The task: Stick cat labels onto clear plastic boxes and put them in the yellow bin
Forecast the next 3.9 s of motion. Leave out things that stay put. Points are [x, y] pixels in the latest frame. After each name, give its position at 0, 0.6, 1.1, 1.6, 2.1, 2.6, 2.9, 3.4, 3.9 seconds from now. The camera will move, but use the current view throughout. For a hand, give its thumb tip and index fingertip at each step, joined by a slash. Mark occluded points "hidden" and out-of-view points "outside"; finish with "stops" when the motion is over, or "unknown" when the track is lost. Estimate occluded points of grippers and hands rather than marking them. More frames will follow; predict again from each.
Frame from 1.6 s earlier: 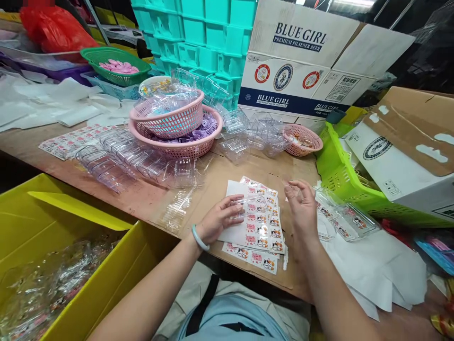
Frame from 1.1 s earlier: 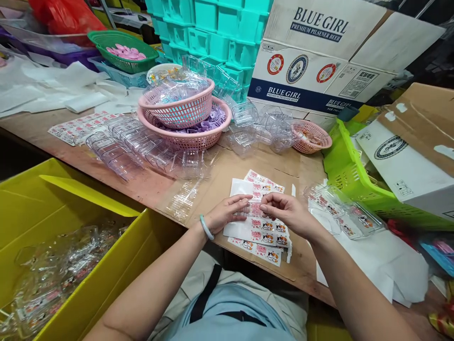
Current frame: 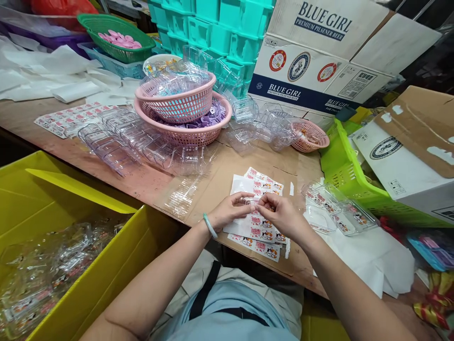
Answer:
cat label sheet with white backing: [252, 216] [258, 202] [250, 198] [268, 214] [276, 229] [261, 204] [265, 180] stops
clear plastic box: [257, 205] [286, 185] [299, 175] stops
cat label: [258, 206] [286, 186] hidden hidden hidden hidden hidden hidden hidden
cat label: hidden hidden hidden hidden [272, 196] [303, 185] [269, 176] [288, 160] [303, 121]
left hand: [256, 206]/[256, 197] [255, 199]/[246, 178] [257, 185]/[254, 172] [257, 188]/[253, 170] [266, 199]/[267, 203] [248, 186]/[253, 180] [274, 182]/[273, 183] [260, 192]/[259, 175] [256, 169]/[255, 161]
right hand: [256, 206]/[263, 211] [290, 193]/[292, 176] [283, 182]/[286, 180] [276, 182]/[274, 169] [264, 195]/[264, 191] [307, 184]/[301, 182] [270, 193]/[275, 177] [283, 157]/[283, 156] [273, 134]/[321, 114]

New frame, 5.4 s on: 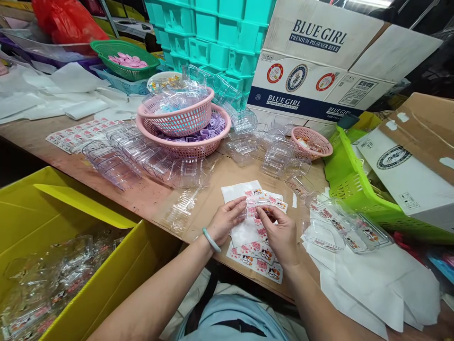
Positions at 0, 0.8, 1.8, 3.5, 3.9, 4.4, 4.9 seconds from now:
cat label sheet with white backing: [247, 216] [247, 216] [258, 226] [252, 206] stops
clear plastic box: [255, 204] [289, 191] [319, 185] stops
clear plastic box: hidden hidden hidden [310, 145] [254, 177] [244, 177] [241, 179]
cat label: [257, 209] [289, 192] hidden hidden hidden hidden hidden
left hand: [247, 204]/[248, 198] [255, 204]/[250, 188] [258, 209]/[260, 199] [279, 191]/[277, 185] [248, 173]/[241, 167] [238, 167]/[224, 167] [243, 181]/[231, 166]
right hand: [259, 209]/[256, 211] [297, 195]/[301, 179] [263, 210]/[260, 205] [328, 143]/[335, 119] [258, 182]/[276, 156] [258, 182]/[264, 158] [254, 175]/[265, 161]

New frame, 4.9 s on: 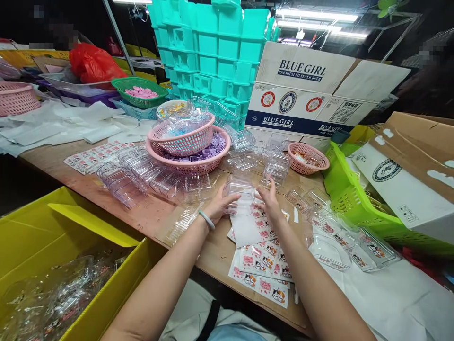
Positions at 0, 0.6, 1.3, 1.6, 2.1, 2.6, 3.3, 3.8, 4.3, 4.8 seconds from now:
cat label sheet with white backing: [251, 223] [251, 223] [251, 223] [251, 223] [251, 223] [251, 223] [251, 223] [266, 240] [263, 242] [260, 233]
clear plastic box: [241, 194] [232, 201] [263, 230] [260, 230] [259, 229] [268, 230] [302, 193] [318, 201] stops
cat label: hidden hidden hidden hidden hidden hidden hidden hidden [281, 239] [323, 217]
left hand: [242, 197]/[232, 182] [233, 211]/[224, 191] [253, 220]/[251, 214] [252, 219]/[253, 214] [252, 219]/[252, 214] [260, 229]/[254, 215] [252, 235]/[251, 219] [248, 225]/[250, 220] [262, 233]/[264, 229] [250, 222]/[246, 215]
right hand: [253, 190]/[263, 177] [243, 200]/[255, 176] [274, 227]/[272, 227] [268, 226]/[265, 228] [265, 226]/[263, 229] [270, 232]/[290, 207] [290, 191]/[296, 192] [279, 232]/[281, 229] [268, 237]/[270, 227] [327, 221]/[326, 222]

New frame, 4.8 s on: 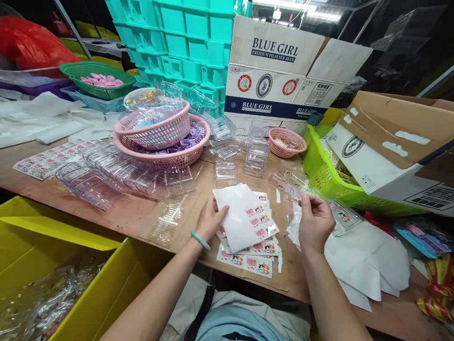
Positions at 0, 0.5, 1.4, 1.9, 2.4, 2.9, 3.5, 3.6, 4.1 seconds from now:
clear plastic box: hidden [224, 169] [221, 167] [245, 205] [244, 218] [241, 219] [241, 219] [241, 219] [249, 221]
cat label: [298, 194] [246, 199] hidden hidden [252, 217] [248, 220] [247, 220] [247, 221] [250, 225]
left hand: [232, 208]/[228, 202] [236, 202]/[238, 203] [204, 166]/[205, 165] [237, 203]/[238, 195] [231, 215]/[233, 208] [231, 216]/[233, 209] [238, 220]/[234, 210] [238, 220]/[234, 210] [245, 220]/[244, 209]
right hand: [300, 197]/[301, 198] [245, 202]/[247, 196] [231, 184]/[247, 157] [253, 202]/[256, 182] [258, 215]/[258, 215] [248, 221]/[250, 219] [247, 220]/[248, 220] [249, 220]/[250, 223] [259, 218]/[255, 207]

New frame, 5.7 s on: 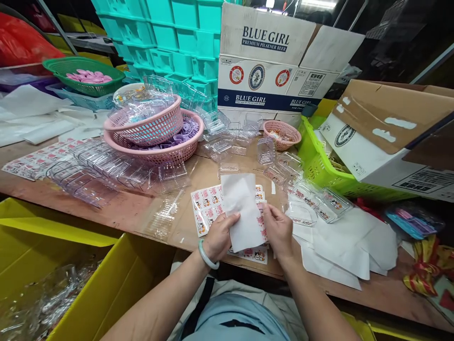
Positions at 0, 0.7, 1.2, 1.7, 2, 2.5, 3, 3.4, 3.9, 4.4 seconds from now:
cat label sheet with white backing: [242, 212] [239, 219] [239, 219] [239, 219] [239, 219] [239, 219] [239, 219] [239, 219] [245, 222] [248, 198]
clear plastic box: [229, 167] [229, 167] [230, 166] [247, 206] [247, 207] [246, 208] [250, 206] [273, 172] [277, 173] [277, 173]
cat label: [261, 218] [243, 195] [251, 194] [259, 193] [252, 207] [249, 208] [251, 206] [274, 172] hidden hidden
left hand: [241, 212]/[245, 208] [235, 196]/[238, 199] [220, 183]/[214, 166] [239, 204]/[235, 199] [238, 204]/[235, 201] [237, 204]/[235, 202] [247, 207]/[235, 203] [238, 194]/[231, 184] [234, 211]/[239, 188] [237, 219]/[235, 207]
right hand: [267, 204]/[261, 202] [244, 197]/[244, 191] [233, 176]/[237, 150] [264, 191]/[266, 189] [257, 206]/[258, 205] [254, 206]/[255, 207] [259, 205]/[276, 191] [284, 171]/[284, 161] [259, 193]/[265, 187] [263, 190]/[264, 186]

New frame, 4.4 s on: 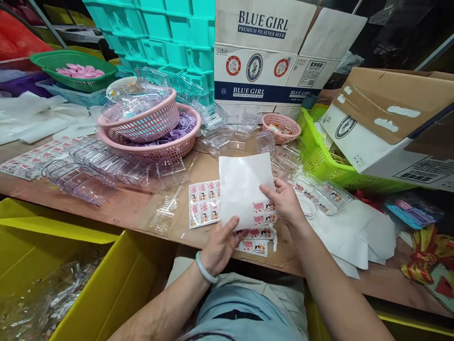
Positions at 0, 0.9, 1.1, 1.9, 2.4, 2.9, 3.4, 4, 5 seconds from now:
cat label sheet with white backing: [246, 192] [240, 194] [239, 196] [244, 214] [247, 228] stops
clear plastic box: hidden hidden hidden hidden [218, 136] [217, 140] [224, 147] [238, 190] [239, 198]
cat label: [263, 207] [260, 212] [259, 209] [291, 190] [239, 183] hidden hidden [263, 173] [243, 200]
left hand: [236, 214]/[234, 202] [240, 205]/[244, 199] [242, 205]/[246, 201] unknown
right hand: [262, 185]/[263, 180] [252, 210]/[255, 198] [258, 204]/[254, 201] [297, 189]/[292, 184] [245, 179]/[242, 181] [216, 155]/[232, 126] [234, 169]/[248, 138] [261, 178]/[261, 172] [244, 198]/[244, 200]

